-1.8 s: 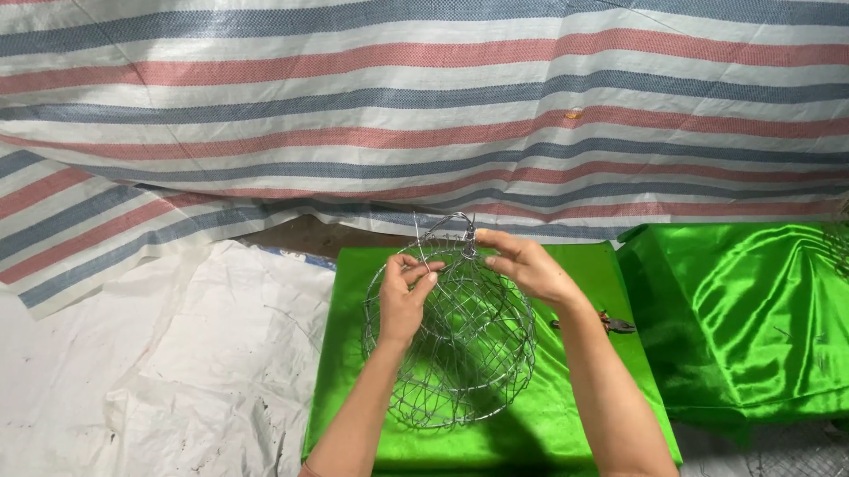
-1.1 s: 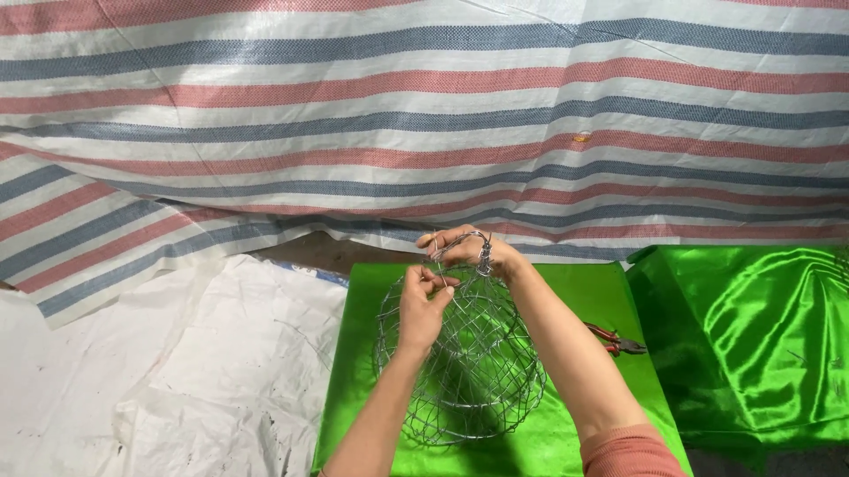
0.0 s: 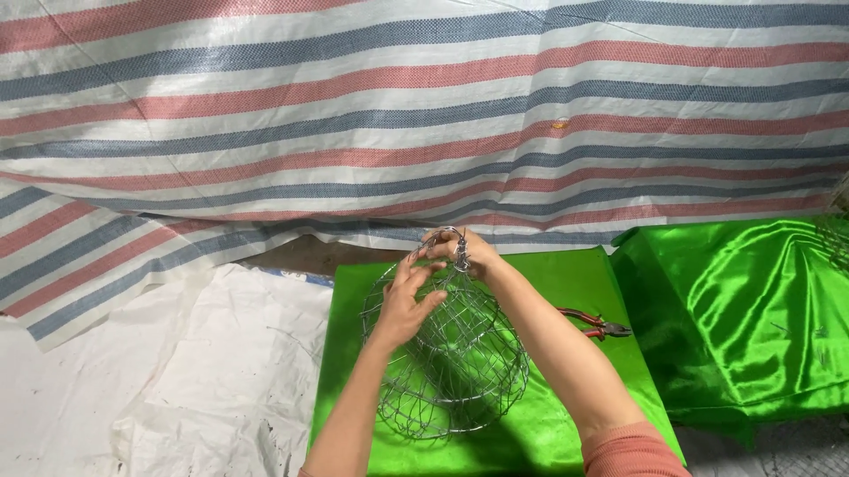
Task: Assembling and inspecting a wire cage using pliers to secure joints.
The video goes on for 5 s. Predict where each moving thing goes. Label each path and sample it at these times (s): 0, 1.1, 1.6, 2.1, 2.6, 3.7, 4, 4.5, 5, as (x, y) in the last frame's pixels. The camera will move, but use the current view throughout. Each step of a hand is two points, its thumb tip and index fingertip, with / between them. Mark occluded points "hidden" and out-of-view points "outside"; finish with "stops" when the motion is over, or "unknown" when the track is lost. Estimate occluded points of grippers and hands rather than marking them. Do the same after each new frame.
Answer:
left hand: (447, 288)/(444, 267) (439, 284)/(442, 266) (436, 288)/(442, 267) (445, 284)/(449, 258) (439, 284)/(454, 271) (441, 284)/(453, 278) (444, 284)/(457, 283) (450, 287)/(462, 292) (452, 286)/(468, 282)
right hand: (419, 261)/(416, 246) (473, 272)/(477, 281) (488, 301)/(476, 298) (493, 299)/(480, 296) (483, 299)/(477, 301) (472, 300)/(471, 297) (476, 300)/(474, 298) (484, 303)/(479, 302) (482, 305)/(480, 305)

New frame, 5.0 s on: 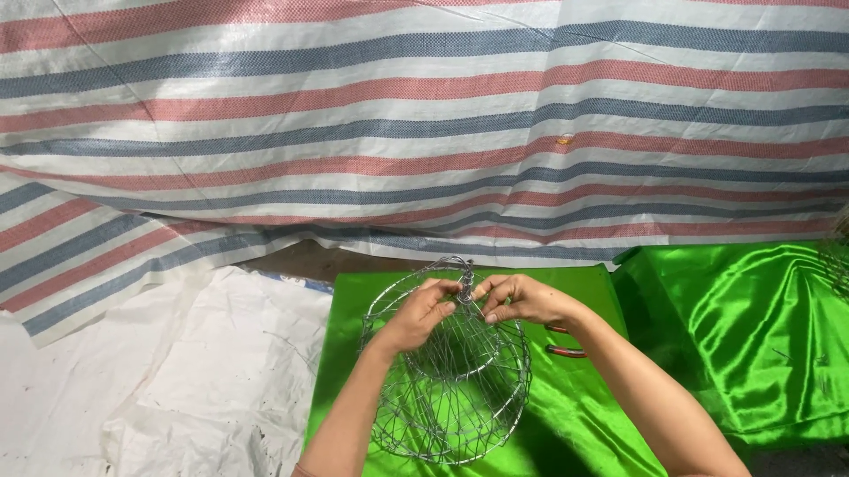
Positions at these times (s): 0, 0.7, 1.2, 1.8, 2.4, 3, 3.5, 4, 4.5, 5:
domed silver wire cage: (444, 363) (446, 363) (440, 362) (440, 364) (442, 367) (446, 367) (448, 367) (451, 366) (445, 355) (459, 336)
left hand: (453, 301)/(469, 298) (451, 303)/(465, 305) (454, 302)/(461, 302) (453, 302)/(460, 288) (457, 303)/(466, 297) (450, 307)/(454, 276) (459, 319)/(463, 290) (435, 312)/(433, 278) (360, 359)/(357, 342) (413, 425)/(406, 394)
right hand: (483, 323)/(481, 321) (487, 324)/(488, 324) (489, 338)/(479, 321) (496, 344)/(478, 329) (506, 335)/(477, 329) (505, 322)/(492, 293) (490, 324)/(476, 298) (513, 317)/(510, 279) (523, 308)/(517, 295) (500, 262)/(498, 249)

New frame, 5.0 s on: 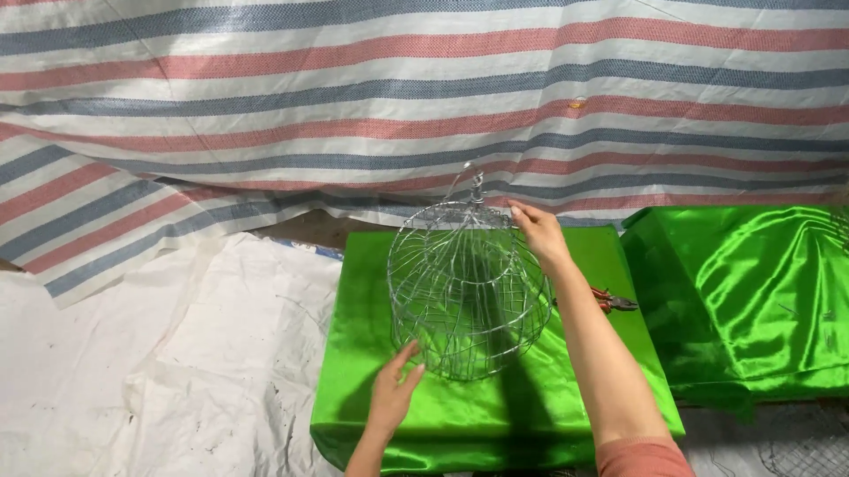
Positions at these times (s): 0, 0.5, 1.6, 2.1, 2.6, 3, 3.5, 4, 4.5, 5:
left hand: (423, 365)/(416, 338) (403, 326)/(378, 307) (412, 350)/(393, 327) (415, 355)/(399, 331) (410, 358)/(379, 333) (460, 326)/(449, 304) (481, 328)/(462, 302) (493, 343)/(468, 301) (469, 338)/(449, 303) (473, 305)/(449, 290)
right hand: (510, 211)/(508, 201) (553, 271)/(550, 259) (561, 308)/(546, 294) (558, 314)/(547, 298) (552, 315)/(569, 301) (502, 312)/(506, 303) (481, 337)/(493, 325) (478, 332)/(483, 339) (472, 334)/(479, 336) (471, 328)/(485, 346)

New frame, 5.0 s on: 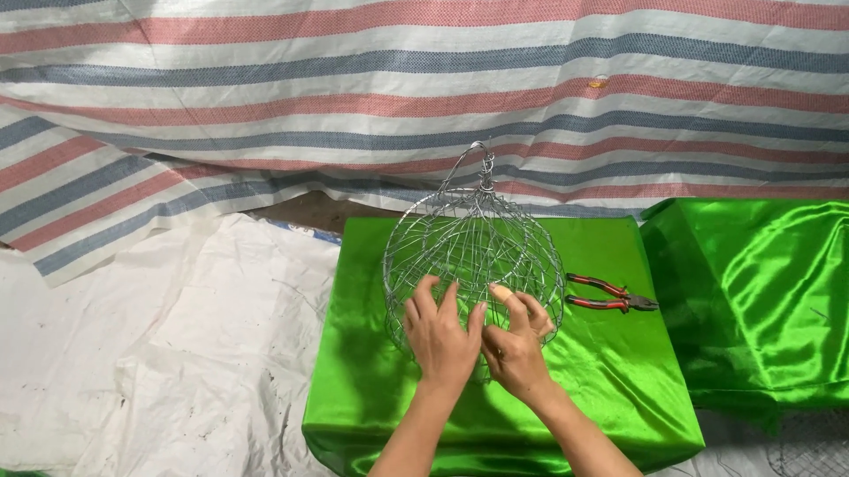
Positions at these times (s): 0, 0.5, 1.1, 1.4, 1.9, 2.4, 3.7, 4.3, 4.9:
left hand: (481, 303)/(455, 285) (479, 287)/(465, 299) (459, 291)/(433, 287) (449, 293)/(434, 286) (448, 303)/(443, 289) (393, 343)/(380, 329) (424, 320)/(421, 294) (412, 340)/(401, 325) (403, 320)/(390, 311)
right hand: (478, 327)/(492, 347) (474, 331)/(487, 348) (467, 333)/(479, 337) (468, 333)/(479, 339) (474, 333)/(482, 338) (539, 326)/(548, 310) (562, 255)/(574, 237) (444, 359)/(448, 353) (435, 340)/(443, 357)

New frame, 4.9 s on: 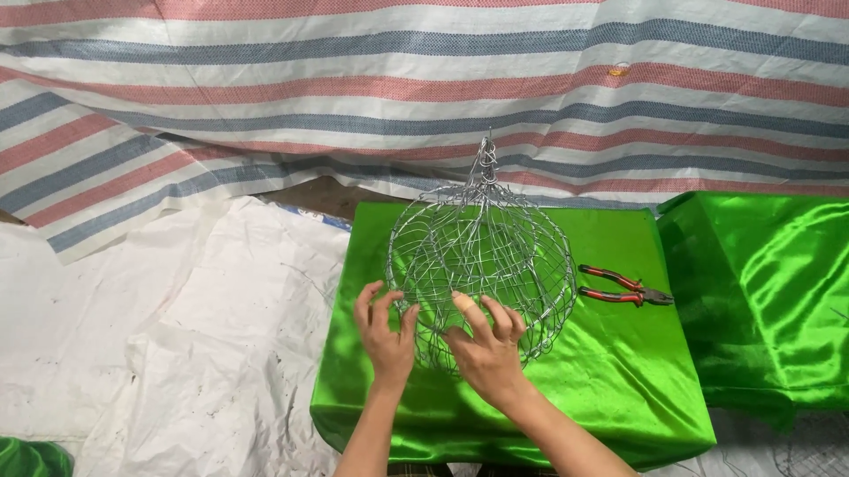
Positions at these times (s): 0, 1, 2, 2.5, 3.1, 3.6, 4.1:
left hand: (415, 305)/(402, 295) (423, 330)/(405, 317) (460, 355)/(432, 328) (457, 351)/(435, 320) (441, 352)/(428, 324) (449, 323)/(433, 304) (450, 330)/(446, 328)
right hand: (447, 326)/(454, 343) (447, 332)/(461, 348) (486, 348)/(490, 341) (483, 329)/(478, 337) (536, 341)/(543, 323) (497, 343)/(507, 329) (485, 340)/(497, 333)

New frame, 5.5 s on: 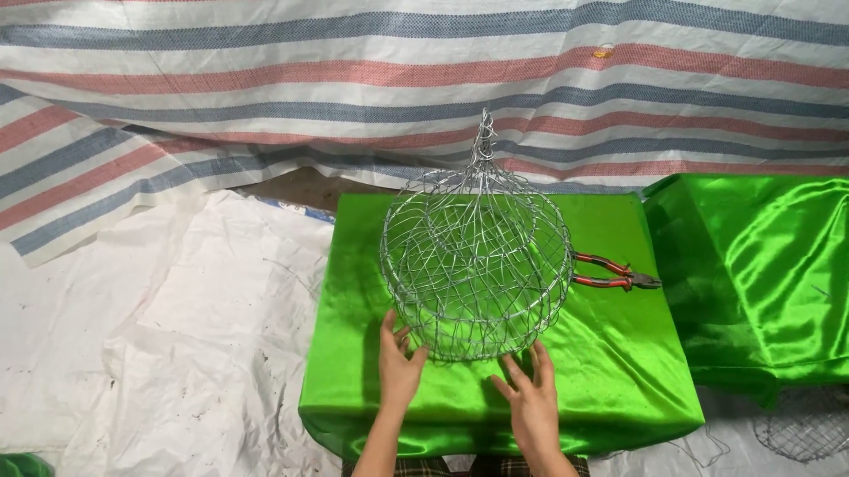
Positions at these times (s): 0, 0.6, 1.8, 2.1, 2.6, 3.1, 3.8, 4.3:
domed silver wire cage: (476, 258) (500, 238) (484, 251) (483, 248) (483, 253) (484, 252) (483, 260) (481, 264)
left hand: (429, 344)/(391, 309) (446, 326)/(440, 303) (461, 346)/(476, 336) (464, 335)/(478, 339) (476, 335)/(486, 333) (479, 339)/(480, 330) stops
right hand: (510, 362)/(538, 339) (558, 338)/(564, 325) (509, 360)/(500, 349) (511, 352)/(501, 349) (500, 344)/(490, 348) (497, 345)/(491, 350) (498, 350)/(493, 356) (497, 354)/(493, 359)

